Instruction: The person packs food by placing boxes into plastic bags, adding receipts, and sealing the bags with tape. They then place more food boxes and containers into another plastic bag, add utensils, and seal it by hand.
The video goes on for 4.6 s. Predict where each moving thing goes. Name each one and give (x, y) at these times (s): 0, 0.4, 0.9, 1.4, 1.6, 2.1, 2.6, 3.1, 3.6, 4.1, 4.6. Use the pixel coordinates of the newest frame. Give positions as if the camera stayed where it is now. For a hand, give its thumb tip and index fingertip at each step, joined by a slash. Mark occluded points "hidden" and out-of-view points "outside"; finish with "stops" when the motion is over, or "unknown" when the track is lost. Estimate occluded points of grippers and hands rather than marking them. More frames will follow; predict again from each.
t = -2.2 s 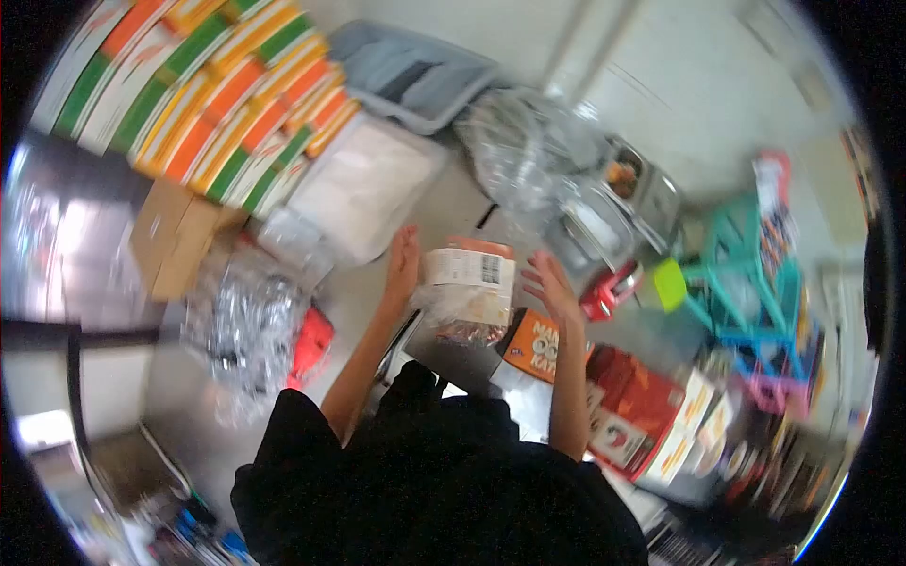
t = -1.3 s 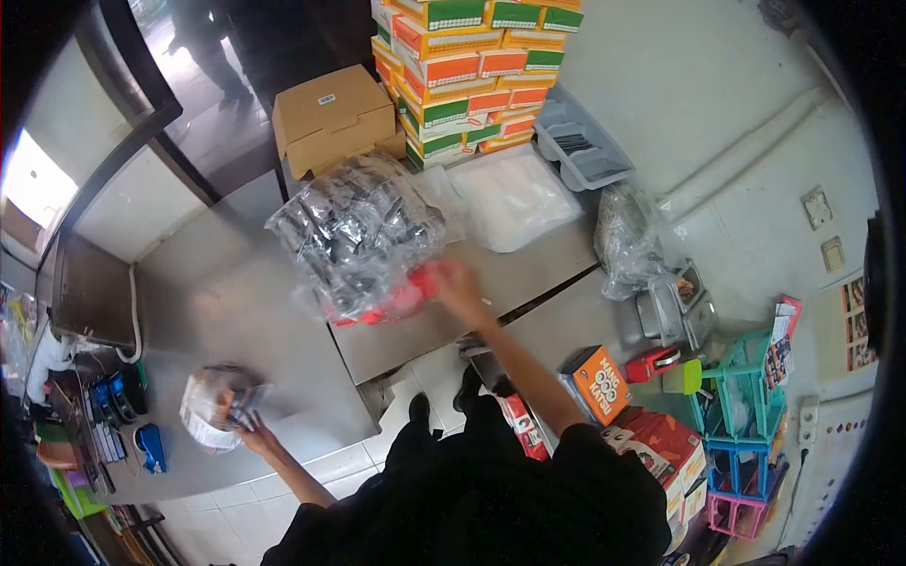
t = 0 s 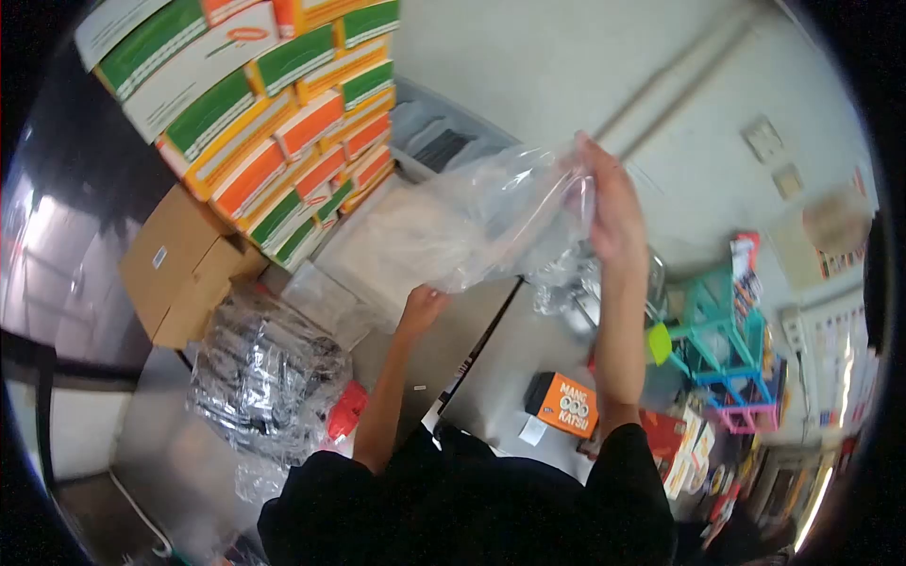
orange Mang Katsu box: (565, 403) (565, 403) (565, 403) (565, 403) (565, 403) (565, 403) (550, 345) (499, 352) (497, 331) (517, 344) (517, 344)
clear plastic bag: (488, 219) (602, 299) (603, 370) (525, 363) (563, 390) (495, 358) (457, 357) (503, 352) (495, 327) (561, 330) (558, 324)
left hand: (448, 294)/(449, 291) (525, 303)/(529, 269) (547, 366)/(549, 339) (579, 388)/(579, 383) (505, 382)/(510, 382) (502, 367)/(497, 341) (472, 334)/(463, 335) (510, 331)/(511, 325) (474, 267)/(472, 257) (576, 288)/(576, 265) (590, 283)/(592, 259)
right hand: (586, 133)/(573, 148) (723, 306)/(713, 302) (731, 390)/(722, 387) (600, 410)/(600, 400) (712, 437)/(708, 442) (579, 413)/(608, 372) (538, 389)/(604, 346) (509, 383)/(515, 330) (564, 375)/(568, 357) (712, 341)/(711, 343) (712, 349)/(712, 347)

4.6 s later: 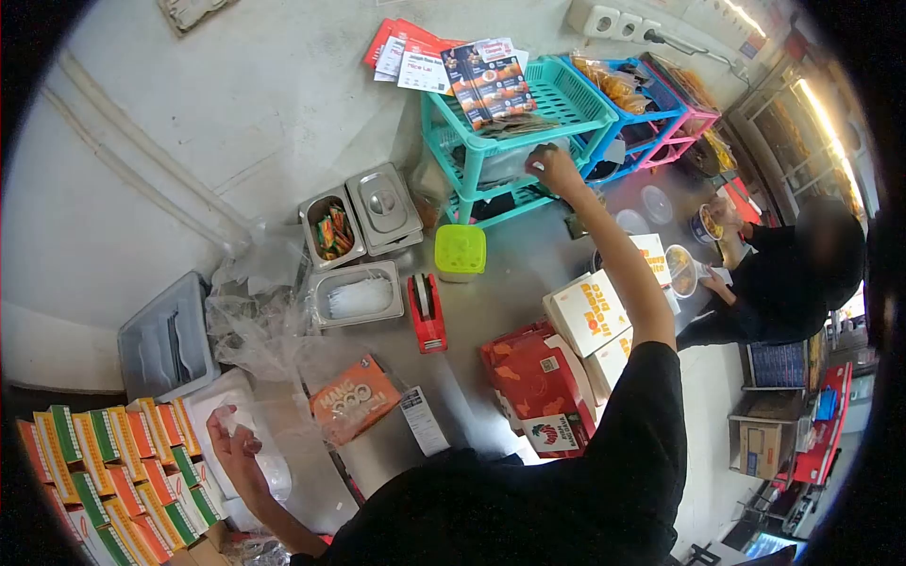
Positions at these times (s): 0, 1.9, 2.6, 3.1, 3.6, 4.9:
orange Mang Katsu box: (354, 399) (354, 399) (354, 399) (354, 399) (354, 399) (334, 407)
clear plastic bag: (328, 393) (312, 427) (312, 427) (312, 427) (310, 438) (321, 415)
clear plastic glove: (535, 156) (564, 186) (579, 229) (274, 543) hidden hidden
wrapped black chopsticks: hidden hidden (175, 357) (235, 501) (301, 409) hidden
left hand: (242, 430)/(223, 410) (187, 451)/(194, 446) (171, 369)/(170, 371) (190, 474)/(173, 468) (222, 496)/(217, 485) (319, 448)/(292, 432)
right hand: (530, 169)/(528, 166) (586, 198)/(589, 189) (556, 194)/(558, 180) (176, 473)/(170, 453) (327, 424)/(327, 396) (305, 435)/(300, 419)

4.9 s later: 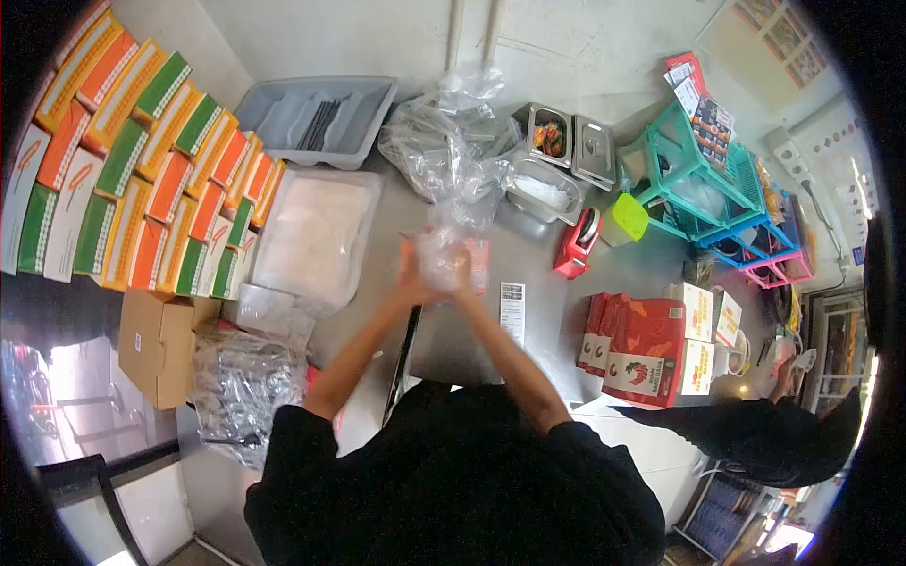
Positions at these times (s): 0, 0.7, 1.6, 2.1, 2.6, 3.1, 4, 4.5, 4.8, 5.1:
orange Mang Katsu box: (444, 265) (487, 276) (461, 279) (467, 276) (464, 273) (468, 263) (468, 265) (468, 264) (465, 265) (464, 271)
clear plastic bag: (444, 258) (460, 295) (454, 297) (460, 287) (456, 292) (459, 278) (461, 274) stops
thin white zip tie: hidden hidden (557, 192) (567, 196) (479, 287) (466, 272) (456, 266) (455, 264) (465, 265) (490, 268)
left hand: (449, 273)/(435, 243) (468, 281)/(467, 263) (471, 289)/(469, 286) (473, 270)/(460, 278) (453, 278)/(450, 294) (455, 265)/(451, 264) (452, 267)/(450, 265) (452, 264)/(450, 264) (460, 274)/(461, 267) (469, 277)/(467, 271)
right hand: (437, 257)/(441, 241) (543, 274)/(517, 270) (556, 194)/(557, 195) (572, 192)/(572, 193) (481, 288)/(485, 289) (470, 274)/(477, 271) (462, 273)/(464, 266) (464, 272)/(465, 264) (476, 267)/(476, 263) (502, 267)/(505, 264)

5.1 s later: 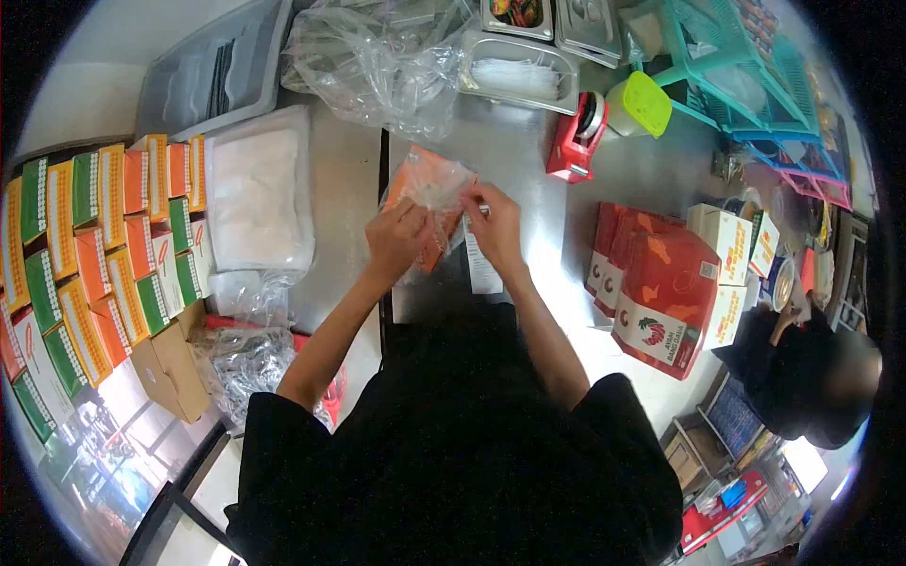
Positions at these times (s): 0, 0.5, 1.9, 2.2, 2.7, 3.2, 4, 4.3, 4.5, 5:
orange Mang Katsu box: (428, 201) (425, 231) (437, 205) (427, 210) (419, 216) (420, 210) (467, 128) stops
clear plastic bag: (432, 197) (409, 265) (427, 230) (421, 233) (415, 240) (410, 231) (451, 141) stops
short white receipt: (481, 262) (469, 222) (547, 199) (488, 213) (476, 209) (463, 211) (505, 138) stops
clear plastic bag: hidden hidden hidden hidden hidden hidden (235, 227) (251, 206) (220, 227) (213, 230)
left hand: (429, 219)/(425, 212) (453, 258)/(436, 192) (469, 231)/(462, 172) (481, 234)/(484, 194) (472, 225)/(472, 187) (459, 238)/(468, 195) (402, 246)/(383, 229) (279, 242)/(262, 235) (273, 229)/(259, 225) (217, 273)/(214, 232)
right hand: (469, 202)/(473, 196) (475, 238)/(482, 232) (529, 208)/(559, 186) (488, 206)/(510, 178) (530, 202)/(536, 196) (484, 204)/(503, 208) (263, 196)/(258, 192) (271, 181)/(269, 177) (219, 193)/(223, 188) (175, 237)/(177, 282)

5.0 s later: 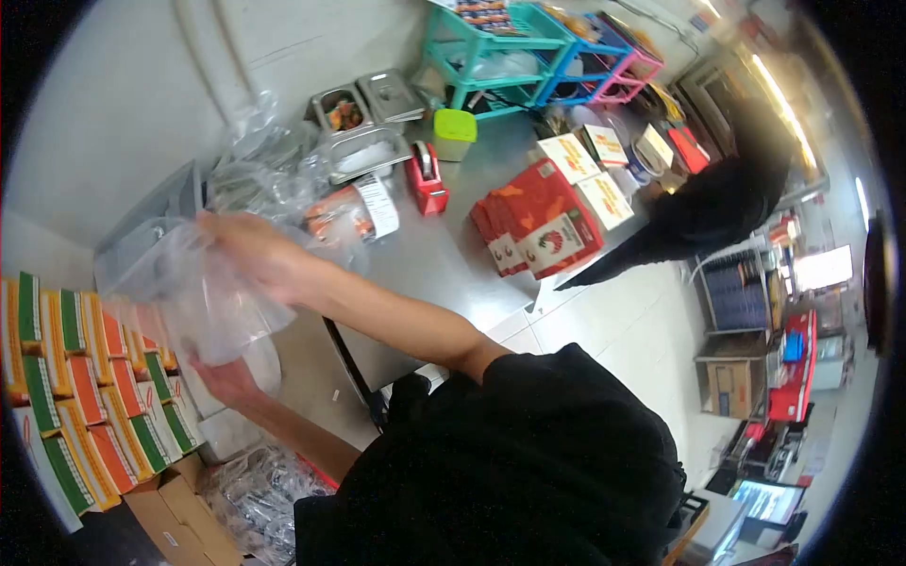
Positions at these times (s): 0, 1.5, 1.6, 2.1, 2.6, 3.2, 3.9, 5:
clear plastic bag: (198, 290) (550, 347) (543, 334) (555, 344) (547, 343) (529, 384) (170, 338) (152, 314)
left hand: (203, 355)/(193, 332) (498, 351)/(482, 355) (523, 338)/(516, 341) (448, 350)/(439, 352) (486, 349)/(473, 346) (422, 389)/(413, 378) (220, 342)/(185, 366) (271, 341)/(258, 340)
right hand: (202, 206)/(196, 241) (606, 324)/(605, 324) (578, 338)/(574, 336) (656, 320)/(656, 325) (610, 365)/(603, 368) (610, 359)/(590, 364) (244, 316)/(241, 315) (241, 328)/(237, 323)

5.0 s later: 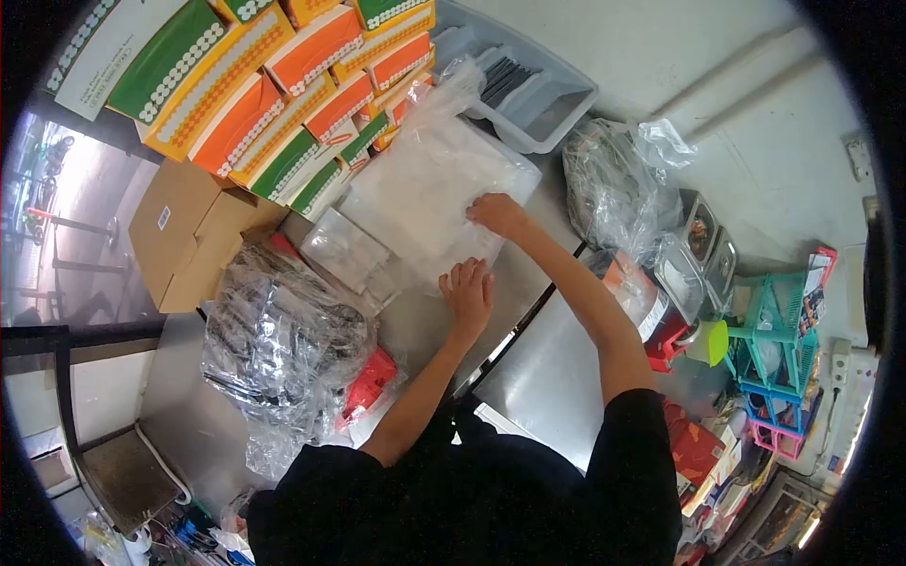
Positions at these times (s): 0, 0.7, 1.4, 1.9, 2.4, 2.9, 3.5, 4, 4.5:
large clear plastic bag: (442, 205) (644, 341) (648, 446) (613, 436) (576, 474) (598, 482) (515, 352) (527, 294) (527, 294)
long white receipt: (609, 479) (609, 479) (609, 479) (609, 479) (609, 479) (609, 479) (609, 479) (593, 480) (656, 443)
left hand: (489, 277)/(482, 260) (566, 327)/(567, 301) (633, 437)/(637, 433) (585, 441)/(599, 426) (637, 515)/(657, 484) (602, 500)/(628, 488) (467, 318)/(476, 270) (651, 402)/(655, 388) (666, 377)/(667, 342)

